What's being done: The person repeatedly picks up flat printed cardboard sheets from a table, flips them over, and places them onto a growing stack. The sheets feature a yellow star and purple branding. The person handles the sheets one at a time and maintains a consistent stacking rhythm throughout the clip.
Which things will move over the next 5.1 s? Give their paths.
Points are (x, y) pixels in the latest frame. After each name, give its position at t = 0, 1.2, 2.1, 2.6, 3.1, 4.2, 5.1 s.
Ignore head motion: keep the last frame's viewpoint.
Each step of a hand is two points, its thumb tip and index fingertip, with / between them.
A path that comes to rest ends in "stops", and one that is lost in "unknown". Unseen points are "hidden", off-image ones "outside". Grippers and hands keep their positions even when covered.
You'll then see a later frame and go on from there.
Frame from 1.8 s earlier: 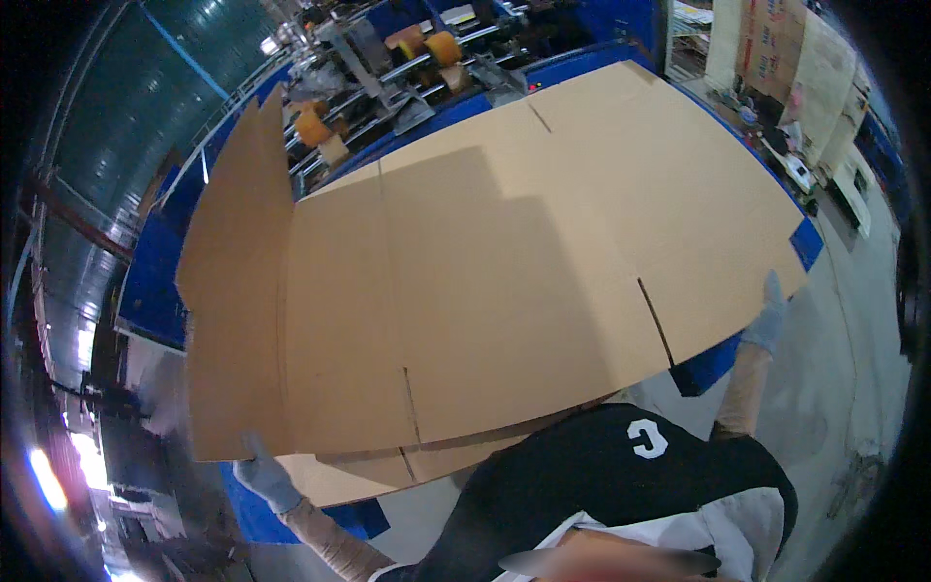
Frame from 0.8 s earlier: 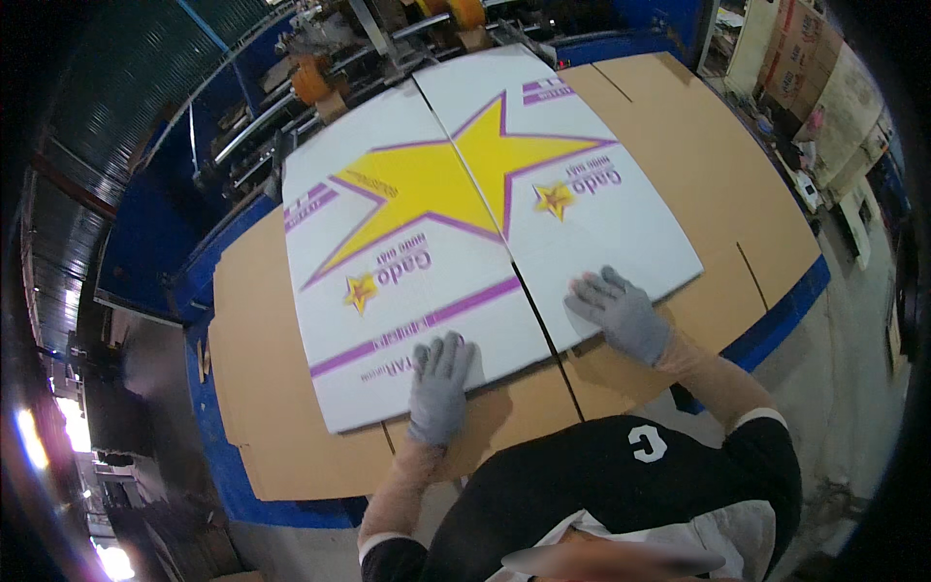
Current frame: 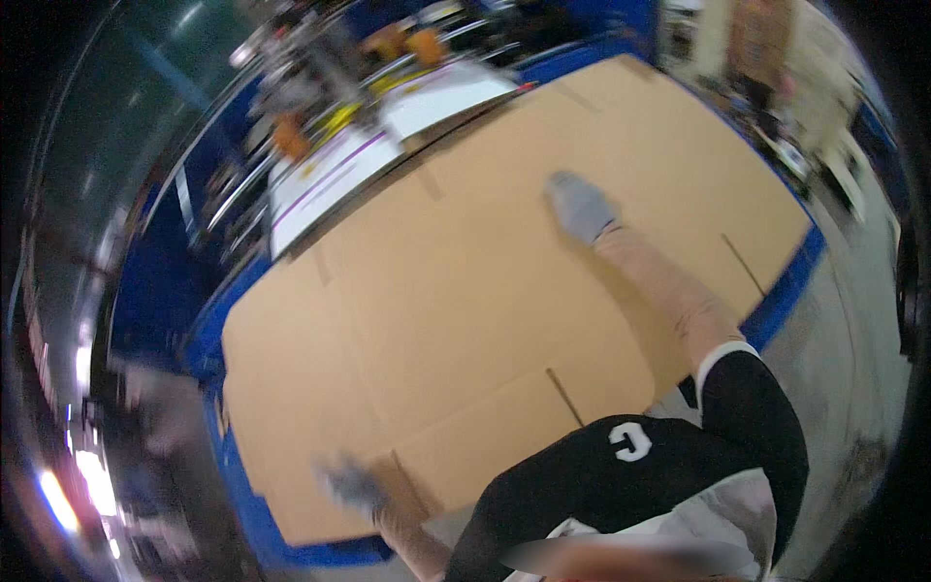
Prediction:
printed cardboard box sheet: (487, 284) (539, 277) (480, 324) (445, 346) (485, 348) (430, 204) (367, 153)
printed cardboard box sheet: hidden hidden (307, 438) (307, 438) (307, 438) (307, 438) (484, 305)
left hand: (340, 448)/(317, 448) (418, 410)/(398, 388) (486, 464)/(478, 438) (253, 490)/(246, 483) (298, 469)/(280, 455) (412, 297)/(412, 269) (328, 520)/(329, 521)
right hand: (556, 196)/(552, 188) (575, 277)/(569, 259) (473, 151)/(444, 175) (754, 251)/(772, 244) (798, 270)/(800, 252) (507, 232)/(482, 217) (599, 269)/(591, 255)

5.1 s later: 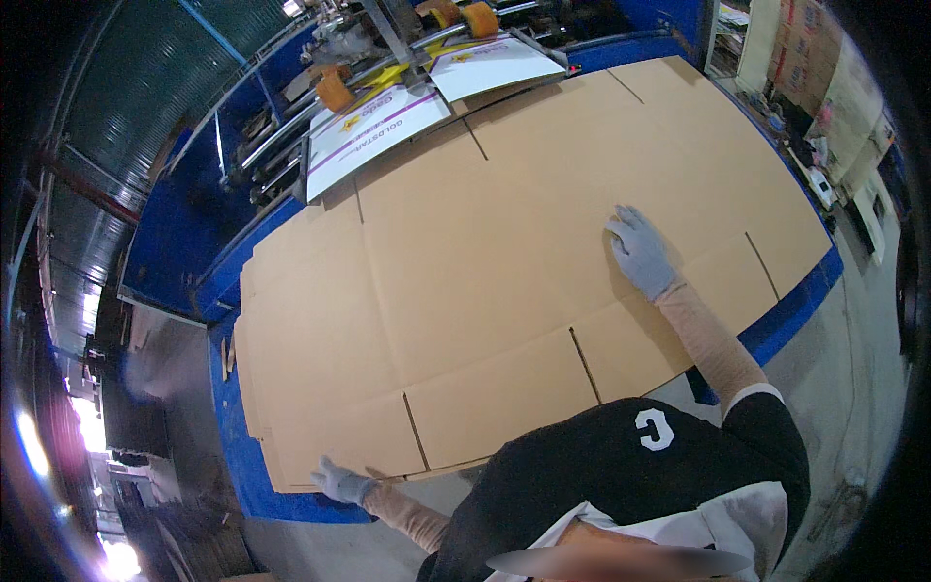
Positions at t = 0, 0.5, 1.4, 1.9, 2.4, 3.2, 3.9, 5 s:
printed cardboard box sheet: (502, 262) (488, 268) (484, 274) (472, 278) (499, 249) (502, 229) (423, 99) (423, 99)
printed cardboard box sheet: hidden hidden (315, 374) (315, 374) (315, 374) (315, 374) (315, 374) (432, 334)
left hand: (314, 461)/(315, 464) (300, 482)/(287, 470) (503, 419)/(504, 396) (228, 389)/(221, 385) (349, 385)/(330, 352) (480, 350)/(493, 321) (369, 391)/(337, 381) (281, 485)/(276, 479)
right hand: (618, 239)/(611, 225) (591, 266)/(584, 253) (523, 100)/(492, 114) (788, 287)/(787, 287) (709, 257)/(714, 230) (591, 302)/(571, 286) (556, 270)/(535, 256) (585, 290)/(571, 279)

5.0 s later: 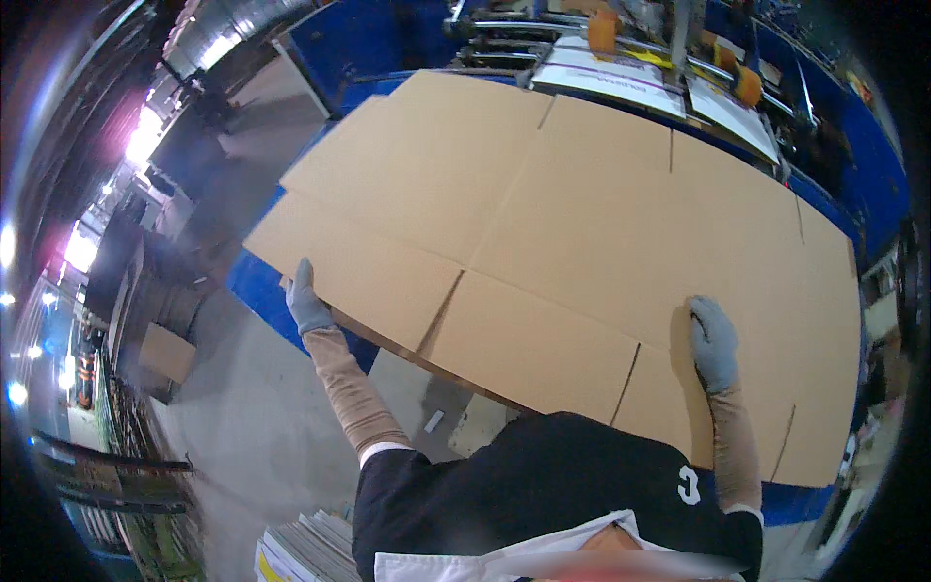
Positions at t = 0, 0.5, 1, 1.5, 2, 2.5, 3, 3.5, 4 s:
printed cardboard box sheet: (582, 240) (638, 261) (716, 310) (702, 295) (680, 270) (665, 215) (668, 116) stops
printed cardboard box sheet: hidden (557, 416) (557, 416) (557, 416) (557, 416) (557, 416) (557, 416) (598, 296) (616, 320)
left hand: (301, 262)/(300, 255) (589, 381)/(616, 364) (487, 255)/(477, 233) (398, 261)/(388, 241) (565, 364)/(594, 349) (582, 278)/(608, 264) (427, 293)/(401, 268) (332, 326)/(322, 326) (287, 314)/(281, 299)
right hand: (701, 318)/(697, 302) (771, 213)/(749, 204) (794, 395)/(798, 401) (807, 492)/(813, 480) (722, 404)/(721, 374) (710, 326)/(704, 300) (745, 302)/(754, 288) (730, 399)/(739, 384) (736, 390)/(729, 382)

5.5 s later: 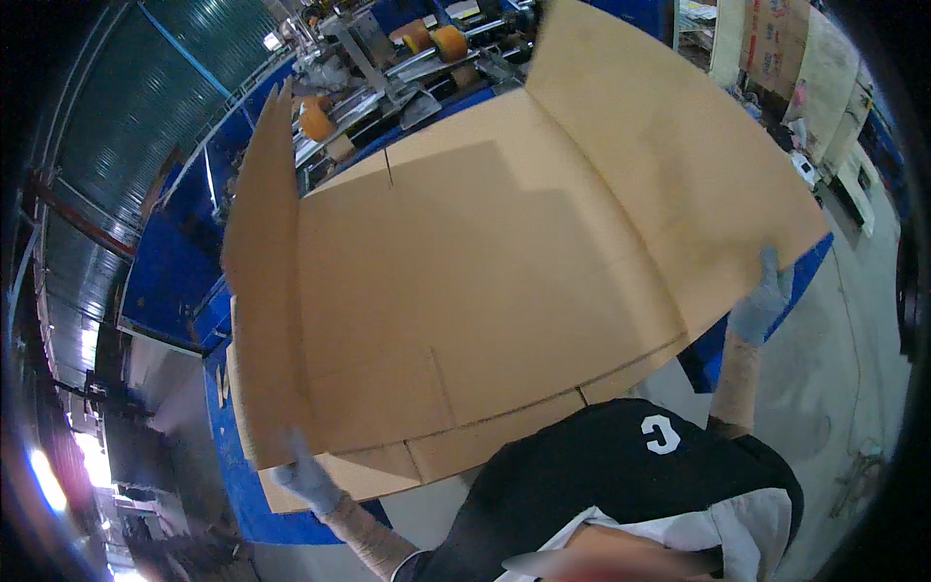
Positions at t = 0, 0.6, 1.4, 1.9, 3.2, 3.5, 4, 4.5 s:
printed cardboard box sheet: (487, 276) (497, 242) (411, 118) (411, 118) (411, 118) (411, 118) hidden hidden
printed cardboard box sheet: (473, 444) (473, 444) (473, 444) (473, 444) (500, 312) (492, 305) (524, 292) (518, 274)
left hand: (294, 428)/(284, 420) (471, 395)/(482, 368) (335, 380)/(310, 386) (338, 385)/(314, 389) (519, 446)/(507, 416) (350, 474)/(334, 470) (278, 464)/(266, 462) (484, 416)/(493, 388)
right hand: (764, 257)/(765, 239) (626, 303)/(593, 287) (621, 234)/(623, 212) (710, 266)/(718, 253) (493, 171)/(470, 180) (632, 216)/(629, 218) (781, 283)/(777, 270) (637, 331)/(613, 316)

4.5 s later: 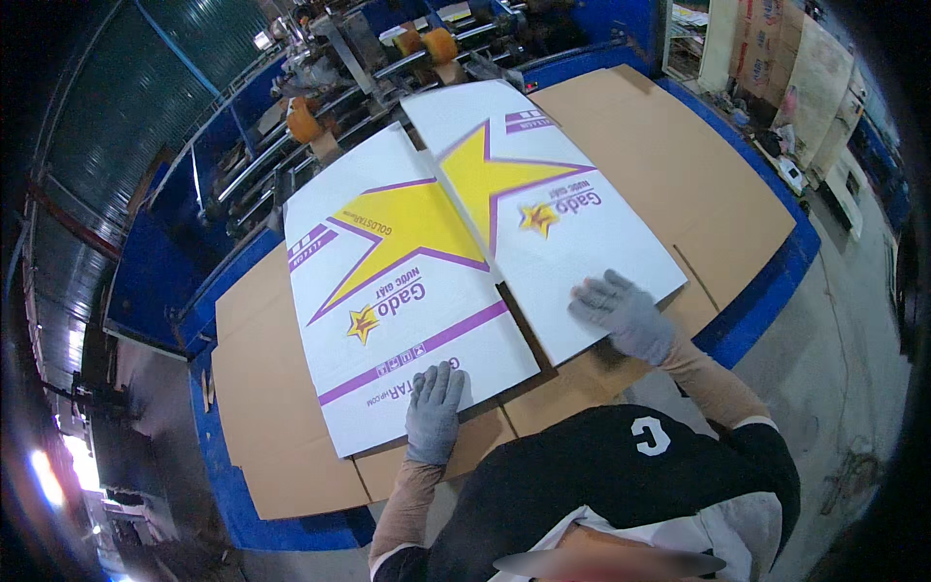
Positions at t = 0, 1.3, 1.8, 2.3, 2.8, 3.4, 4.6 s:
printed cardboard box sheet: (480, 255) (380, 193) (380, 193) (380, 193) (380, 193) hidden hidden
printed cardboard box sheet: (531, 400) (447, 390) (426, 511) (465, 464) (510, 460) (520, 478) (498, 344)
left hand: (449, 399)/(458, 371) (325, 529)/(326, 541) (308, 560)/(296, 553) (481, 535)/(474, 517) (333, 537)/(319, 537) (354, 516)/(335, 504) (327, 383)/(313, 377)
right hand: (605, 317)/(579, 301) (661, 314)/(659, 296) (635, 317)/(630, 300) (504, 297)/(501, 306) (673, 329)/(684, 310) (773, 344)/(786, 321) (635, 203)/(625, 202)

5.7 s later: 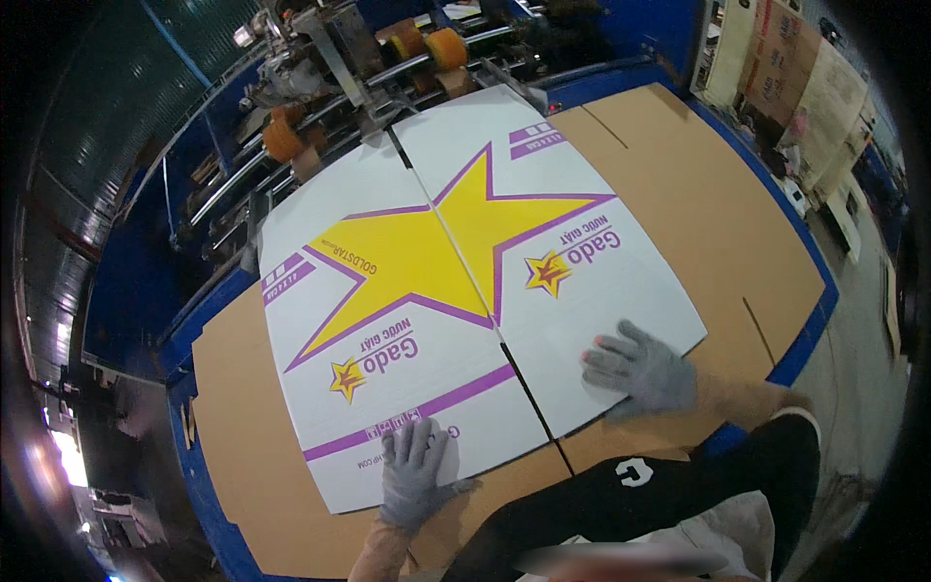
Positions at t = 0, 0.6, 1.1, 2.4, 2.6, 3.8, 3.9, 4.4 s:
printed cardboard box sheet: (473, 291) (399, 141) (399, 141) (399, 141) (399, 141) hidden hidden hidden
printed cardboard box sheet: (589, 441) (589, 441) (589, 441) (474, 390) (474, 385) (494, 331) (486, 317) (393, 195)
left hand: (462, 472)/(436, 429) (311, 420)/(269, 419) (306, 489)/(306, 486) (456, 517)/(442, 495) (307, 525)/(287, 515) (451, 467)/(458, 444) (442, 447)/(450, 421) (357, 420)/(324, 407)
right hand: (613, 413)/(588, 362) (523, 287)/(517, 256) (627, 378)/(634, 350) (530, 261)/(495, 274) (709, 289)/(721, 273) (605, 402)/(587, 392) (592, 387)/(574, 376) (555, 282)/(548, 255)

